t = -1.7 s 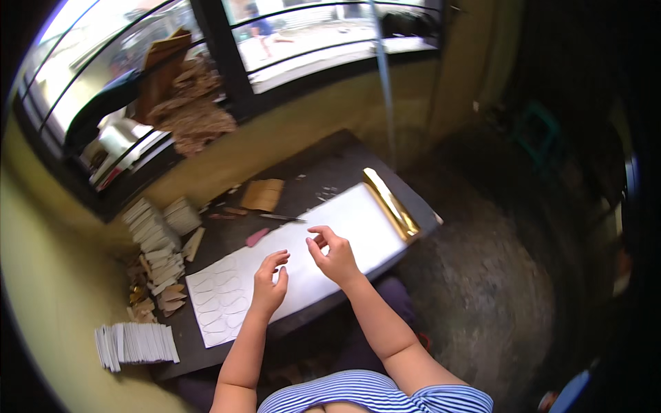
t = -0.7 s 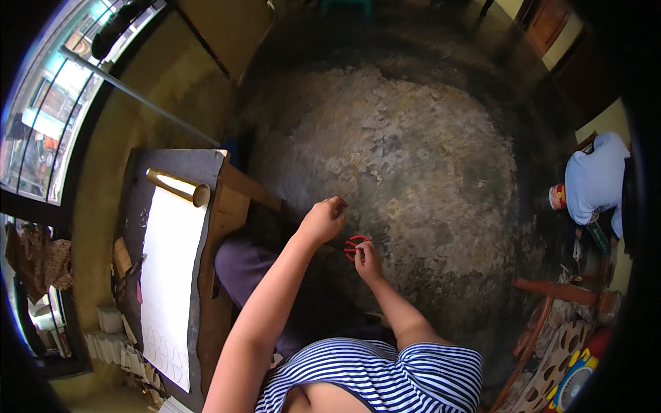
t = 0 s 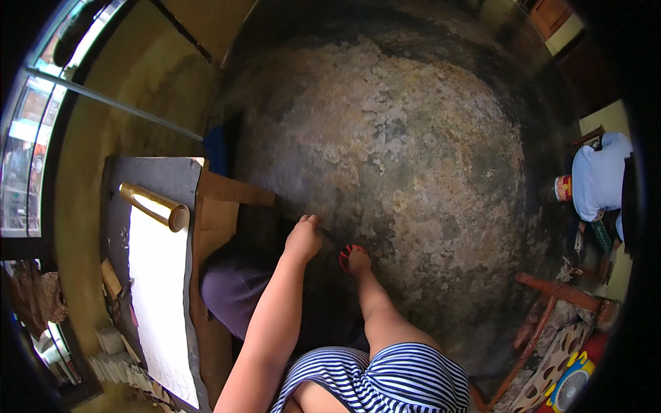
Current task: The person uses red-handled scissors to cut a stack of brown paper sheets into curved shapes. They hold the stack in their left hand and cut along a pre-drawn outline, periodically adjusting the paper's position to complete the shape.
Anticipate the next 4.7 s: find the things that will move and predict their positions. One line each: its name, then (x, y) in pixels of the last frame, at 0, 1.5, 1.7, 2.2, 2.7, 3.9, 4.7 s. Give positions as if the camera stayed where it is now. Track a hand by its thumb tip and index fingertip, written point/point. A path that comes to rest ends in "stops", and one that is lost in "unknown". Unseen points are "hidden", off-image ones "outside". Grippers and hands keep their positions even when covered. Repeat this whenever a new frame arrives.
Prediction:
red-handled scissors: (344, 253) (154, 402) (155, 401) (156, 387) (111, 368) (104, 310) (113, 331)
brown paper with drawn outlines: (111, 278) (111, 278) (111, 278) (111, 278) (111, 278) (108, 338) (135, 364)
left hand: (315, 231)/(319, 220) (167, 401)/(163, 394) (167, 398)/(163, 397) (160, 387)/(155, 385) (121, 317)/(120, 311) (106, 340)/(113, 324) (141, 366)/(133, 356)
right hand: (348, 259)/(354, 249) (153, 412)/(170, 400) (151, 408)/(169, 395) (154, 396)/(174, 385) (111, 380)/(130, 368) (111, 328)/(116, 319) (129, 349)/(124, 339)

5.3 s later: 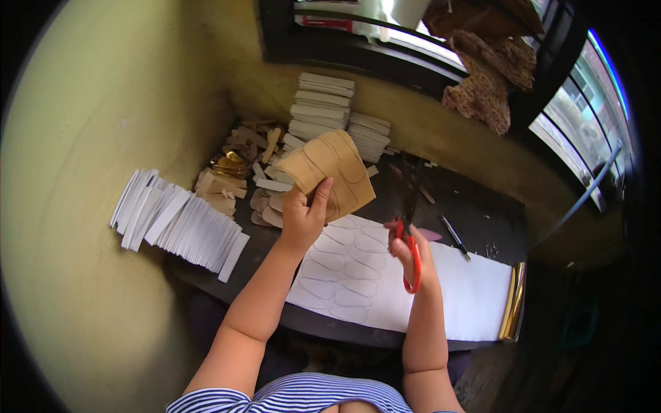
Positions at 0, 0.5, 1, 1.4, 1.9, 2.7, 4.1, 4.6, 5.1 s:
red-handled scissors: (406, 227) (378, 241) (375, 244) (370, 244) stops
brown paper with drawn outlines: (330, 173) (335, 180) (335, 180) (330, 178) (325, 177) (330, 182) (339, 188) stops
left hand: (330, 181)/(330, 174) (336, 192)/(334, 181) (335, 189)/(329, 170) (330, 186)/(323, 168) (326, 183)/(321, 168) (331, 190)/(325, 167) (351, 214)/(330, 163) (349, 209)/(328, 164) (337, 196)/(323, 161)
right hand: (387, 241)/(388, 229) (369, 264)/(369, 249) (370, 268)/(372, 256) (371, 271)/(365, 260) (369, 268)/(361, 260) (366, 268)/(363, 265) (369, 271)/(364, 265) (378, 266)/(365, 265) (368, 263)/(367, 266)

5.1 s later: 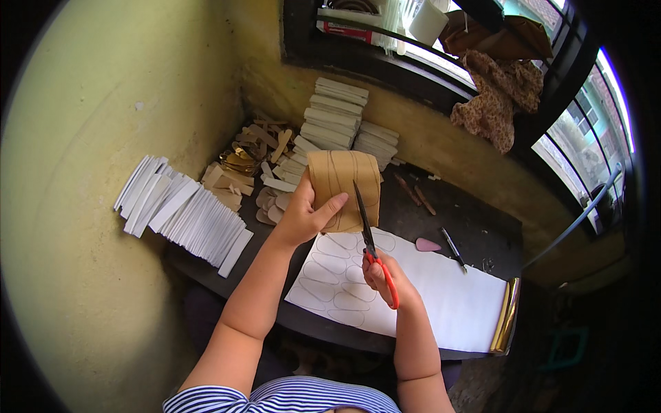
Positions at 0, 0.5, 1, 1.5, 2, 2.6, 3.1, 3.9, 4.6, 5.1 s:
brown paper with drawn outlines: (345, 189) (347, 189) (350, 191) (350, 191) (355, 195) (360, 201) (360, 199) (353, 209) (349, 206) (356, 213)
left hand: (346, 199)/(335, 165) (348, 202)/(342, 168) (351, 201)/(343, 168) (350, 201)/(342, 168) (355, 207)/(347, 172) (362, 214)/(355, 180) (361, 209)/(355, 179) (353, 197)/(343, 169) (349, 197)/(339, 169) (357, 203)/(349, 174)

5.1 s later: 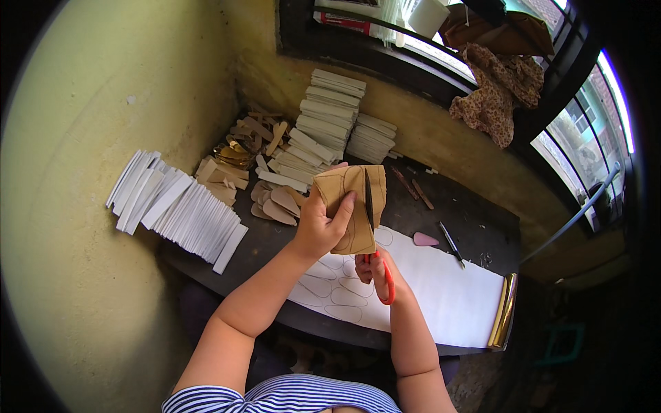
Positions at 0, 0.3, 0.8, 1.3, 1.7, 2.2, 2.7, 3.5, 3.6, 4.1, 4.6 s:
brown paper with drawn outlines: (352, 206) (350, 205) (354, 208) (357, 211) (353, 210) (355, 213) (357, 216) (359, 218) (359, 218) (351, 223) (352, 229)
right hand: (382, 259)/(360, 261) (372, 257)/(358, 261) (376, 255)/(359, 256) (376, 254)/(357, 255) (372, 250)/(358, 256) (378, 249)/(360, 255) (380, 249)/(361, 252) (377, 244)/(364, 253) (375, 246)/(366, 254) (361, 249)/(361, 257) (370, 247)/(359, 256)

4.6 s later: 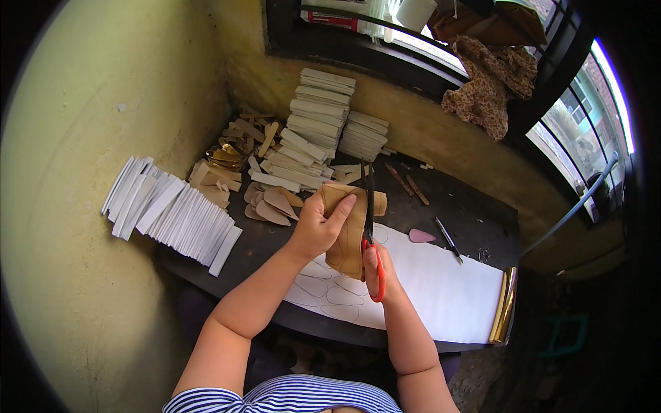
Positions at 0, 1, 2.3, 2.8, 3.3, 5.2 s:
brown paper with drawn outlines: (346, 227) (338, 226) (335, 164) (345, 170) (355, 180) (342, 181)
small curled brown paper offcut: hidden (375, 214) (377, 237) stops
left hand: (354, 200)/(356, 197) (350, 198)/(351, 195) (333, 186)/(334, 171) (342, 191)/(330, 168) (352, 201)/(339, 176) (336, 186)/(330, 170)
right hand: (364, 246)/(355, 254) (364, 242)/(360, 254) (357, 248)/(363, 238) (360, 253)/(361, 246) (362, 251)/(361, 252) (350, 249)/(352, 261)

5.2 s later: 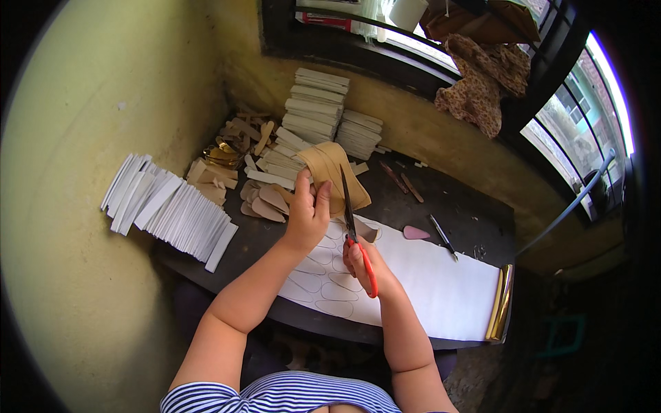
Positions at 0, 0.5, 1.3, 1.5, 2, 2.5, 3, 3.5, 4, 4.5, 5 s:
brown paper with drawn outlines: (335, 178) (336, 178) (339, 179) (344, 182) (345, 182) (347, 187) (337, 190) (341, 195) (335, 192) (331, 189) (336, 192)
left hand: (329, 183)/(324, 168) (330, 182)/(323, 160) (335, 188)/(324, 159) (341, 193)/(324, 156) (341, 194)/(326, 158) (345, 196)/(332, 163) (323, 180)/(324, 173) (327, 187)/(325, 178) (320, 184)/(318, 180) (318, 182)/(316, 175) (322, 188)/(318, 173)

